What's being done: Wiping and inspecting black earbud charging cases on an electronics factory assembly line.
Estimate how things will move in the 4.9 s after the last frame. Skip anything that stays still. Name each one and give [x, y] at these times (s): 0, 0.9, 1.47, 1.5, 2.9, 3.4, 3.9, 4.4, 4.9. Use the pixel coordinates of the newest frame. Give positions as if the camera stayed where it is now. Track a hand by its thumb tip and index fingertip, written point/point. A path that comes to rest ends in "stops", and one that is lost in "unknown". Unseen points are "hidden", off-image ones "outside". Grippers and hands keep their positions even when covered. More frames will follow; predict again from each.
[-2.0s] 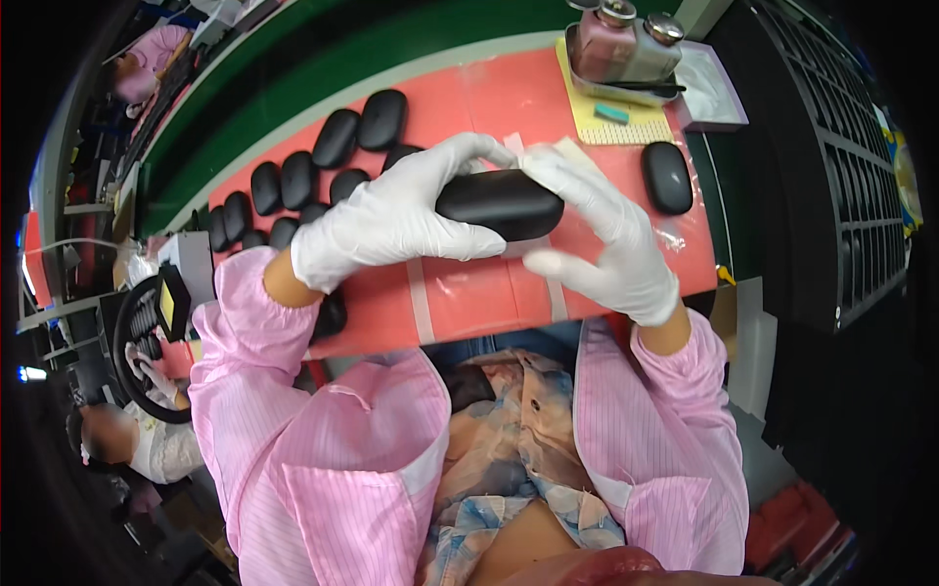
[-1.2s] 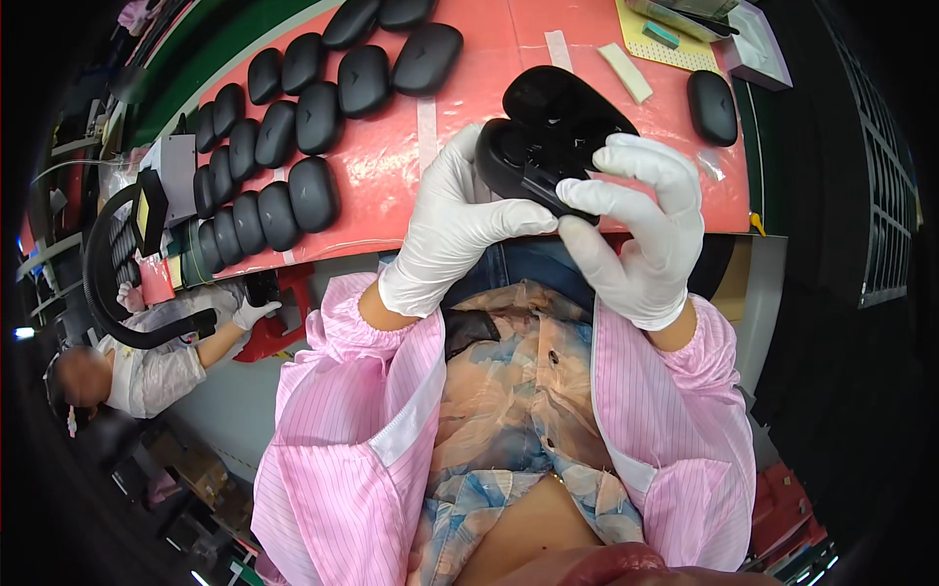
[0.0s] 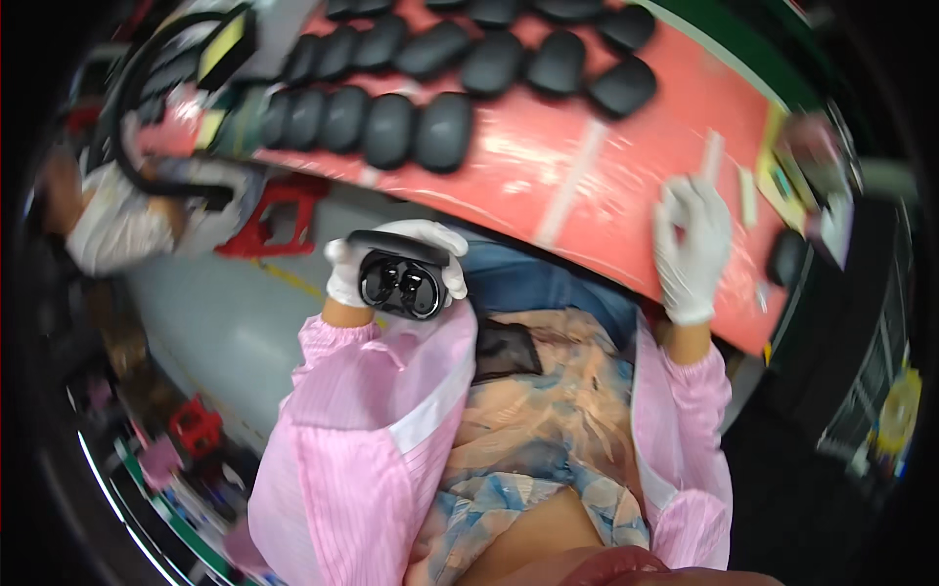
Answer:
black earbud charging case: [402, 278] [265, 188] [484, 208] [495, 215] [612, 179] [621, 203] [637, 224] [637, 233] [635, 232]
small white wiping cloth: hidden [674, 207] [521, 188] [524, 211] [853, 148] [640, 224] [679, 199] [733, 173] [712, 191]
left hand: [320, 237]/[467, 237] [249, 197]/[255, 187] [390, 172]/[521, 122] [406, 176]/[540, 126] [554, 108]/[645, 102] [598, 140]/[657, 133] [628, 145]/[669, 168] [617, 117]/[672, 191] [617, 131]/[669, 201]
right hand: [674, 207]/[684, 190] [677, 221]/[676, 198] [580, 216]/[549, 192] [581, 229]/[547, 208] [856, 157]/[855, 138] [667, 251]/[651, 235] [682, 236]/[668, 213] [732, 197]/[727, 167] [720, 222]/[707, 199]

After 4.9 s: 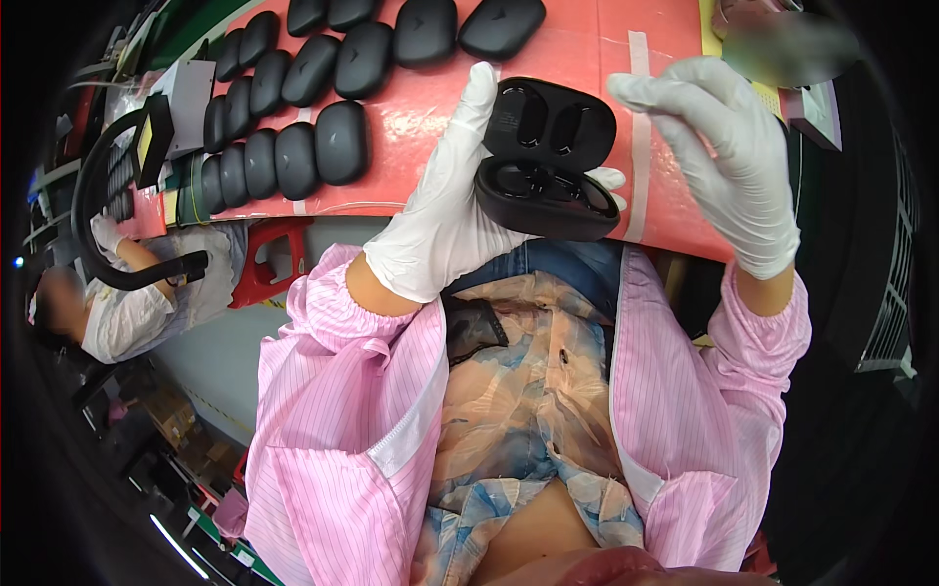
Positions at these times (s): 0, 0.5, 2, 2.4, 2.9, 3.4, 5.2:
black earbud charging case: [547, 170] [551, 164] [569, 172] [581, 151] [588, 151] [562, 164] [533, 132]
small white wiping cloth: [621, 88] [638, 98] [617, 126] [630, 126] [632, 114] [658, 99] hidden
left hand: [474, 69]/[584, 120] [485, 70]/[588, 118] [542, 130]/[588, 146] [582, 180]/[574, 81] [586, 174]/[577, 64] [583, 163]/[588, 101] [488, 36]/[648, 58]
right hand: [650, 122]/[614, 99] [653, 126]/[633, 99] [629, 147]/[612, 115] [630, 153]/[619, 117] [620, 170]/[608, 134] [668, 131]/[660, 88] [677, 188]/[690, 145]

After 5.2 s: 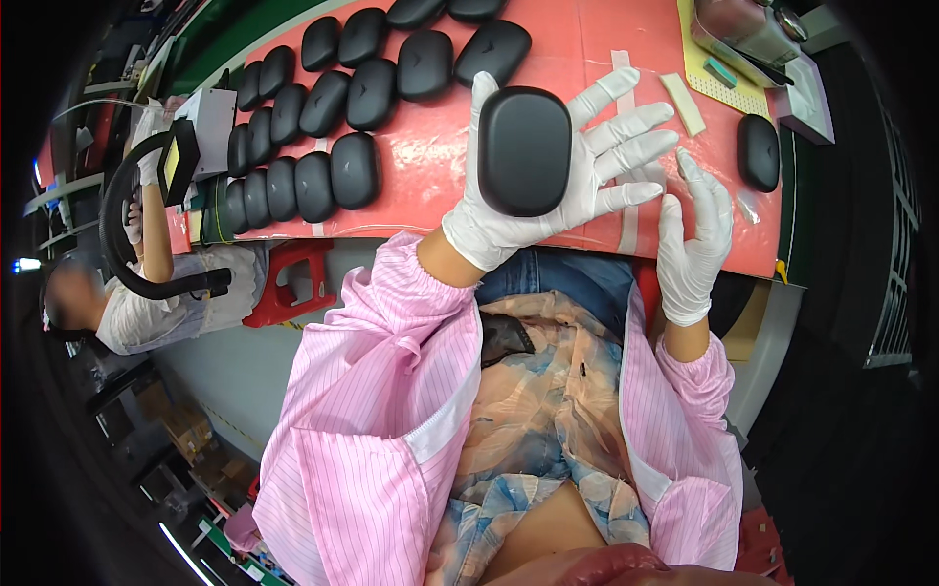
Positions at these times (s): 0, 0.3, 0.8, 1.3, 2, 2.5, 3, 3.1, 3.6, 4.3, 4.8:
black earbud charging case: [524, 151] [536, 148] [763, 165] [818, 213] hidden hidden hidden hidden hidden hidden hidden
black earbud charging case: [759, 152] [759, 152] [807, 167] [858, 189] hidden hidden hidden hidden hidden hidden hidden
left hand: [478, 66]/[627, 73] [477, 71]/[607, 80] [588, 143]/[596, 121] [600, 151]/[600, 133] outside outside outside outside outside outside [616, 40]/outside
right hand: [669, 198]/[677, 154] [666, 193]/[680, 154] [759, 176]/[774, 167] [823, 243]/[839, 216] [895, 338]/[905, 313] [577, 243]/[532, 192] [515, 276]/[484, 266] [522, 267]/[502, 248] [666, 267]/[676, 256] [673, 245]/[678, 236] [686, 235]/[687, 216]

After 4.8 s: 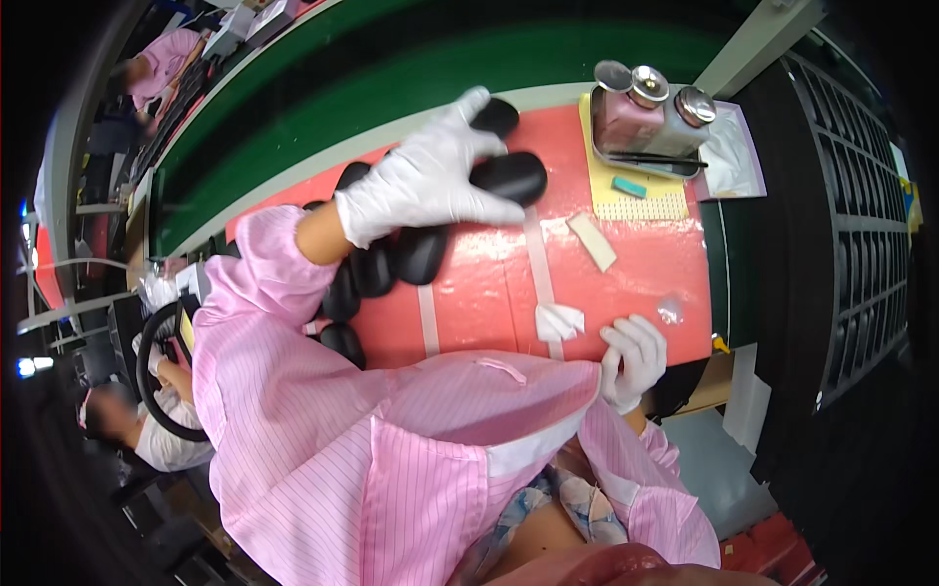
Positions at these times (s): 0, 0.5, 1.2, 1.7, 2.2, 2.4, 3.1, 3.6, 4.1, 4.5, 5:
black earbud charging case: [508, 179] [539, 350] [551, 349] [544, 362] [438, 375] [364, 441] [282, 397] [319, 418] [404, 378] [409, 371] [402, 365]
black earbud charging case: [491, 120] [473, 163] stops
small white wiping cloth: [559, 321] [559, 321] [559, 321] [559, 321] [559, 321] [524, 308] [549, 295] [447, 360] [427, 397] [484, 312] [646, 70]
left hand: [507, 206]/[491, 140] [543, 410]/[539, 309] [546, 409]/[538, 342] [515, 362]/[538, 331] [337, 428]/[446, 311] [294, 480]/[362, 410] [268, 409]/[271, 389] [268, 465]/[283, 390] [313, 419]/[384, 336] [311, 384]/[400, 308] [303, 371]/[386, 300]
right hand: [615, 345]/[609, 333] [542, 395]/[564, 362] [570, 407]/[592, 363] [696, 306]/[699, 305] [588, 318]/[591, 297] [544, 311]/[542, 297] [569, 298]/[553, 279] [478, 354]/[461, 349] [479, 383]/[438, 398] [545, 288]/[507, 290] [656, 79]/[635, 54]

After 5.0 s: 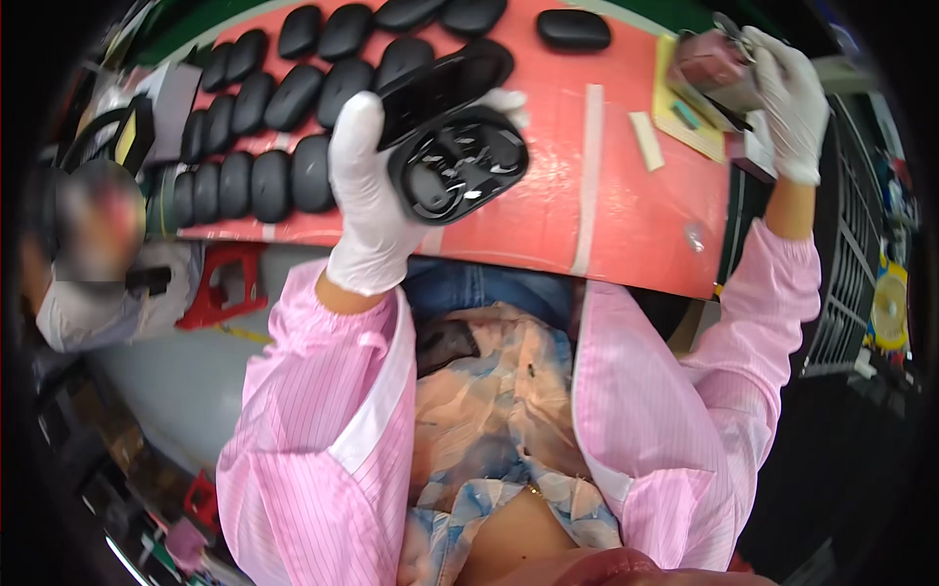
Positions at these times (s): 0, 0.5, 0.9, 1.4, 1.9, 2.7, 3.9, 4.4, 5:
black earbud charging case: [456, 152] [456, 191] [469, 210] [467, 212] [456, 220] [505, 219] [533, 216] [518, 200] [524, 208]
small white wiping cloth: [751, 37] [511, 194] [523, 176] [510, 210] [482, 195] [539, 125] [549, 198] [483, 267] [566, 170]
left hand: [327, 97]/[478, 67] [355, 117]/[493, 87] [383, 131]/[503, 113] [413, 117]/[528, 116] [430, 133]/[516, 142] [426, 119]/[521, 155] [464, 126]/[550, 161] [472, 127]/[533, 146] [472, 156]/[535, 191]
right hand: [751, 47]/[740, 28] [563, 198]/[527, 188] [560, 193]/[529, 184] [558, 203]/[537, 193] [527, 205]/[495, 189] [572, 161]/[553, 137] [575, 233]/[560, 213] [529, 261]/[504, 258] [572, 199]/[578, 163]

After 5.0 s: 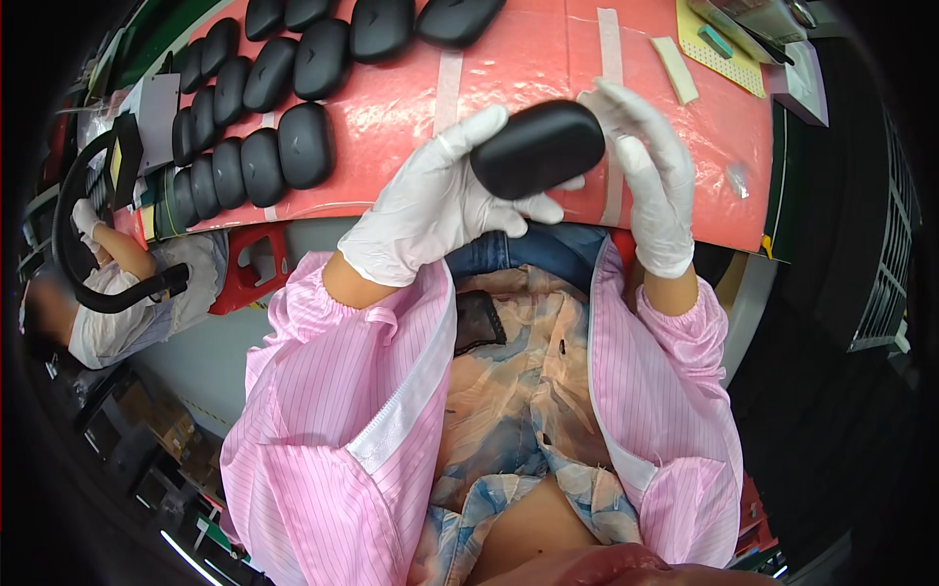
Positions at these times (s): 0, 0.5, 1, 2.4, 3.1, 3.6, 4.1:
black earbud charging case: [537, 149] [533, 131] [534, 137] [564, 149] [754, 125] [763, 124] [763, 124]
black earbud charging case: hidden hidden hidden hidden outside [602, 156] [594, 165]
small white wiping cloth: [594, 105] [603, 98] [589, 104] [589, 117] [592, 144] hidden hidden
left hand: [475, 95]/[557, 129] [520, 142]/[527, 98] [534, 190]/[502, 61] [550, 143]/[549, 87] outside [504, 113]/[584, 119] [589, 220]/[587, 135]
right hand: [601, 137]/[605, 95] [619, 122]/[601, 97] [598, 134]/[572, 114] [558, 195]/[587, 125] [759, 140]/[779, 126] [581, 183]/[648, 126] [631, 206]/[628, 128]

